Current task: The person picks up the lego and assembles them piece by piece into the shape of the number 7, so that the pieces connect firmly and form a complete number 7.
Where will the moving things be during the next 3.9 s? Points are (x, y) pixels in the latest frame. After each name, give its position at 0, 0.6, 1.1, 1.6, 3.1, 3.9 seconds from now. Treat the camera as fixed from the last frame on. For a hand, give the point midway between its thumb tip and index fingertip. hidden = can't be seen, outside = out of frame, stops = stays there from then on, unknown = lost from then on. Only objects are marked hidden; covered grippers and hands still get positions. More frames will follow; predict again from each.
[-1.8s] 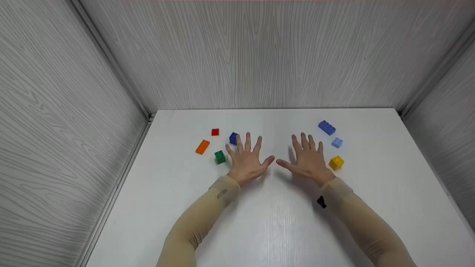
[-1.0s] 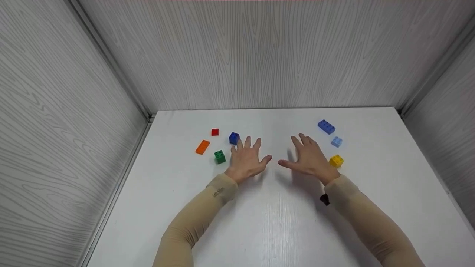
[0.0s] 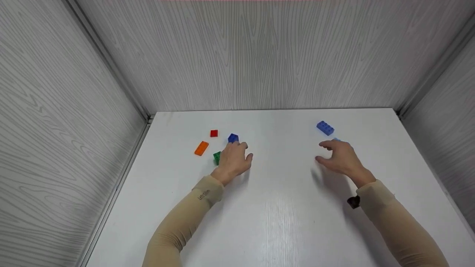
yellow lego brick: (336, 162) (336, 162) (334, 162) (333, 162) (312, 159) (290, 159)
green lego brick: (216, 158) (216, 158) (216, 158) (219, 157) (224, 156) (235, 155)
left hand: (247, 148) (230, 147) (220, 151) (216, 154) (222, 152) (233, 151)
right hand: (315, 148) (330, 156) (333, 160) (332, 160) (311, 154) (289, 154)

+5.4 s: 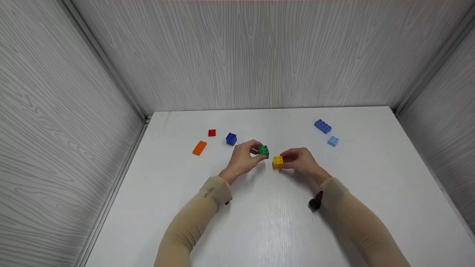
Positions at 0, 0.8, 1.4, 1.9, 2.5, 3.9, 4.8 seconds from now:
green lego brick: (263, 151) (277, 153) stops
left hand: (262, 148) (275, 151) (276, 154) (274, 155) (276, 154) (227, 134) (228, 134)

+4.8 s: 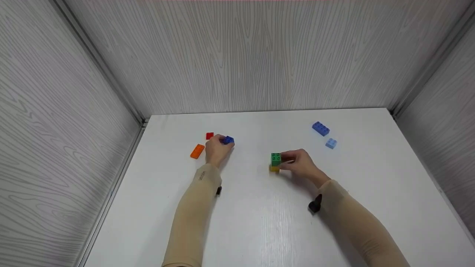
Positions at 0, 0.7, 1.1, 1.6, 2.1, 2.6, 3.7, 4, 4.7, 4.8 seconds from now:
dark blue square lego brick: (229, 140) (233, 141) (236, 140) (244, 141) (253, 142) (265, 144) (277, 151) stops
left hand: (226, 137) (230, 137) (235, 137) (243, 138) (251, 138) (263, 140) (275, 147) stops

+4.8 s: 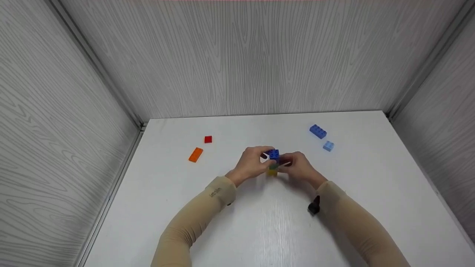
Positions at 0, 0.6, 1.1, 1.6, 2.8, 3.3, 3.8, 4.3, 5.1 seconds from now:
flat orange lego plate: (196, 154) (196, 154) (196, 154) hidden (197, 153) (196, 153) (200, 152) (208, 148) (229, 146)
left hand: (272, 152) (254, 152) (235, 146) (213, 146) (192, 152) (192, 152) (196, 150) (204, 146) (226, 145)

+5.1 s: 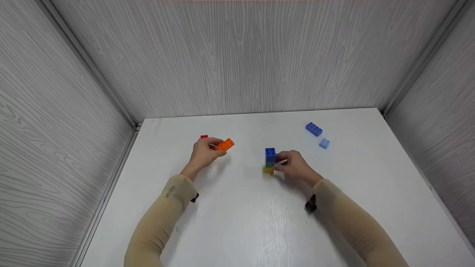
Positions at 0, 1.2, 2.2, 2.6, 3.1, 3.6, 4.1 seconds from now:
flat orange lego plate: (225, 145) (251, 150) (265, 150) stops
left hand: (222, 144) (249, 148) (262, 148) (263, 149) (263, 149) (258, 148) (233, 142)
right hand: (268, 160) (269, 160) (267, 146) stops

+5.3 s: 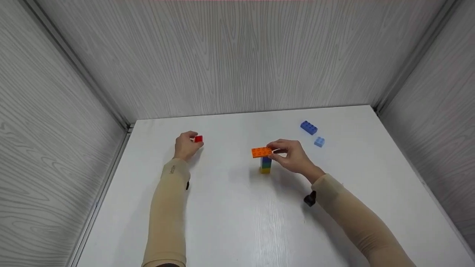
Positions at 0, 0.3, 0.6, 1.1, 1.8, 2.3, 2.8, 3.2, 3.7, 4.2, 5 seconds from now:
small red lego piece: (198, 139) (198, 139) (199, 138) (200, 141) (206, 138) (219, 140) (232, 148) (242, 152) (246, 154) stops
left hand: (196, 134) (197, 134) (198, 135) (198, 138) (205, 134) (219, 137) (233, 144) (242, 148) (247, 150) stops
right hand: (263, 147) (263, 147) (263, 148) (263, 148) (263, 148) (262, 147) (263, 148) (263, 148) (262, 147) (263, 148) (274, 141)

